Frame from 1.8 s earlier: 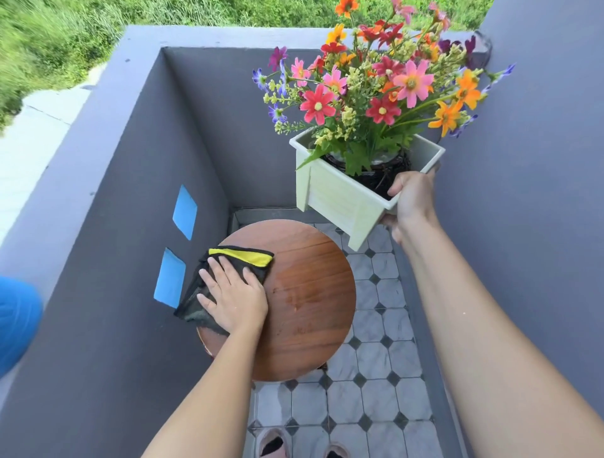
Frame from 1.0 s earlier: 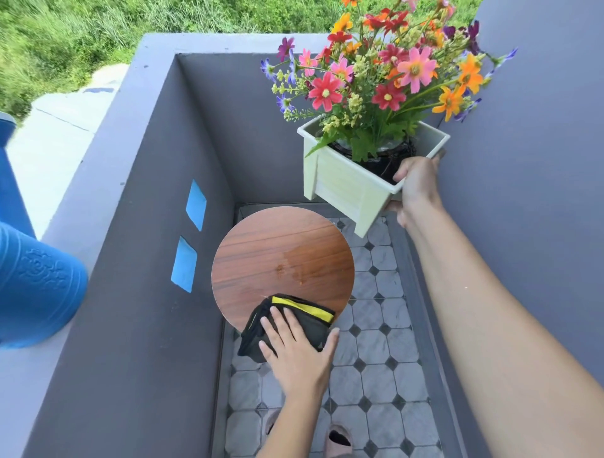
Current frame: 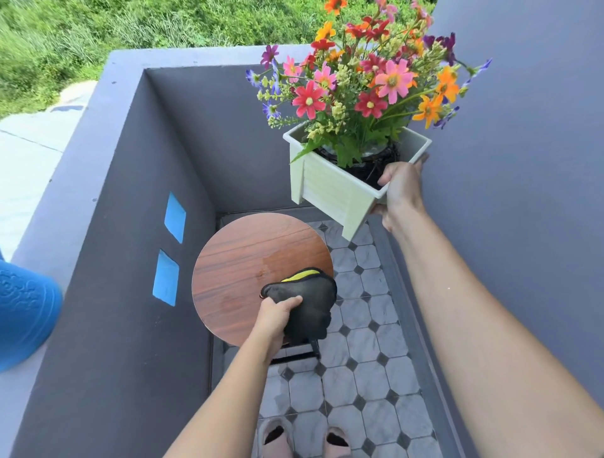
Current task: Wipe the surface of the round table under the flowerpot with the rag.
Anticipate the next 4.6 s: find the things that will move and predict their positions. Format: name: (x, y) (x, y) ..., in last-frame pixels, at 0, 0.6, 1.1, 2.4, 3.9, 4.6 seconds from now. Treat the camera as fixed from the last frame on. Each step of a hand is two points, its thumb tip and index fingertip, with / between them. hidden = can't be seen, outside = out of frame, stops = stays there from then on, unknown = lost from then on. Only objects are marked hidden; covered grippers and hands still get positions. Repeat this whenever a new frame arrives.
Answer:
white flowerpot with colorful flowers: (357, 158) (351, 158) (356, 148) (341, 160) (291, 178) (221, 241)
black rag with yellow stripe: (302, 302) (293, 302) (317, 264) (303, 295) (215, 297) (173, 283)
left hand: (304, 296)/(301, 294) (318, 324)/(310, 307) (334, 269)/(330, 248) (333, 301)/(318, 291) (207, 285)/(190, 286) (172, 235)/(178, 243)
right hand: (378, 182)/(418, 154) (371, 181)/(415, 152) (374, 173)/(413, 146) (363, 181)/(404, 151) (322, 199)/(357, 161) (282, 243)/(277, 204)

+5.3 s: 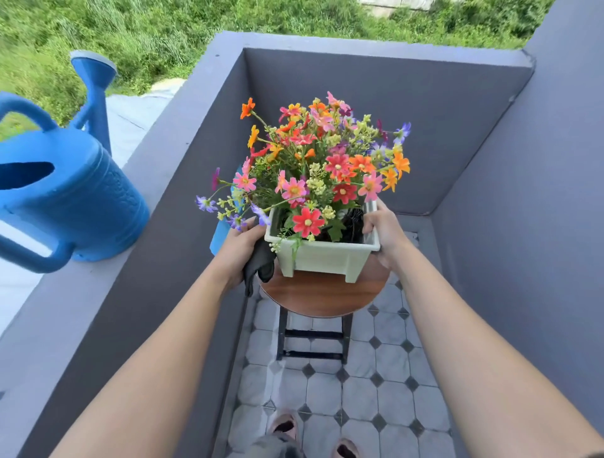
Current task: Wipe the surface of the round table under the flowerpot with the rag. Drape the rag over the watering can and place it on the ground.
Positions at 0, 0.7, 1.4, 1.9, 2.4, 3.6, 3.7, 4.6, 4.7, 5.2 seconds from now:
white flowerpot with colorful flowers: (321, 221) (325, 221) (306, 223) stops
black rag with yellow stripe: (259, 265) (261, 273) (122, 350) outside outside outside outside (532, 139) (537, 201) (417, 323)
blue watering can: (68, 194) (68, 194) (68, 194) (68, 194) (68, 194) (22, 246) (28, 236) (499, 203) (507, 241) (401, 308)
left hand: (273, 225)/(277, 232) (268, 237)/(275, 238) (100, 298)/(116, 305) unknown
right hand: (362, 232)/(360, 198) (373, 226)/(368, 206) (146, 303)/(120, 304) outside outside outside/(63, 131) outside/(67, 119) (592, 88)/(575, 43) (572, 157)/(561, 119) (437, 321)/(429, 292)

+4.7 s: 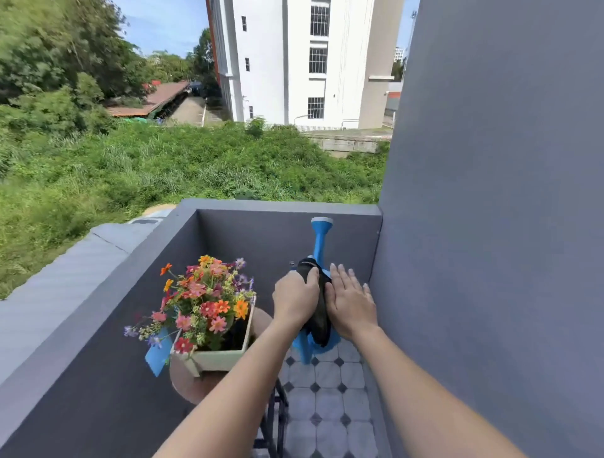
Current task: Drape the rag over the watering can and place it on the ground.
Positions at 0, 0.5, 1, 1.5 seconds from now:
black rag with yellow stripe: (318, 304) (333, 416) (332, 457) outside
blue watering can: (315, 328) (323, 404) (324, 448) (325, 452)
left hand: (311, 264)/(303, 282) (329, 393)/(325, 403) (329, 438)/(327, 449) (333, 444)/(327, 452)
right hand: (328, 281)/(332, 261) (342, 409)/(346, 386) (338, 452)/(343, 433) (339, 452)/(343, 434)

